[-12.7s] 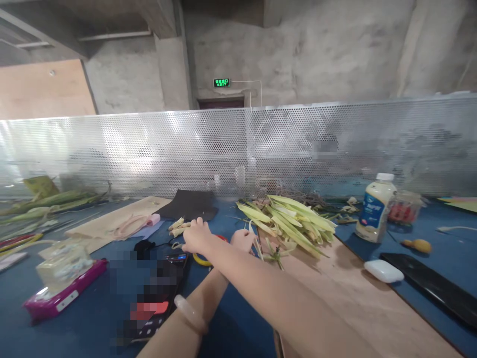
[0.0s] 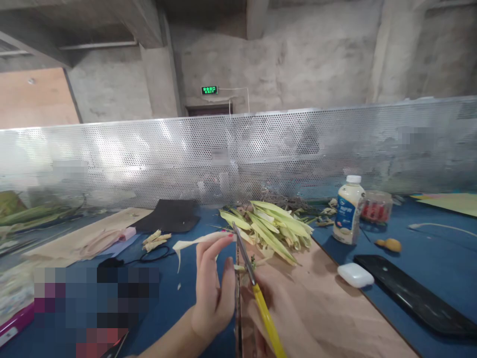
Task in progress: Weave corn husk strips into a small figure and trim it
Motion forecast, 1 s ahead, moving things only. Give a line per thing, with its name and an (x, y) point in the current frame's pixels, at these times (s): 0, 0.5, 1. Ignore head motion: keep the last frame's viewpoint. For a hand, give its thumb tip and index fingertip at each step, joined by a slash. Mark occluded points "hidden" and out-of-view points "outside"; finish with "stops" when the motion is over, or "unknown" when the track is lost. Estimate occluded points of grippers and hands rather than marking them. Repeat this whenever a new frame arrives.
pale corn husk strip: (201, 241) (222, 223) (248, 244)
left hand: (226, 260)/(232, 239) (230, 262)/(231, 237) (238, 249)/(226, 220)

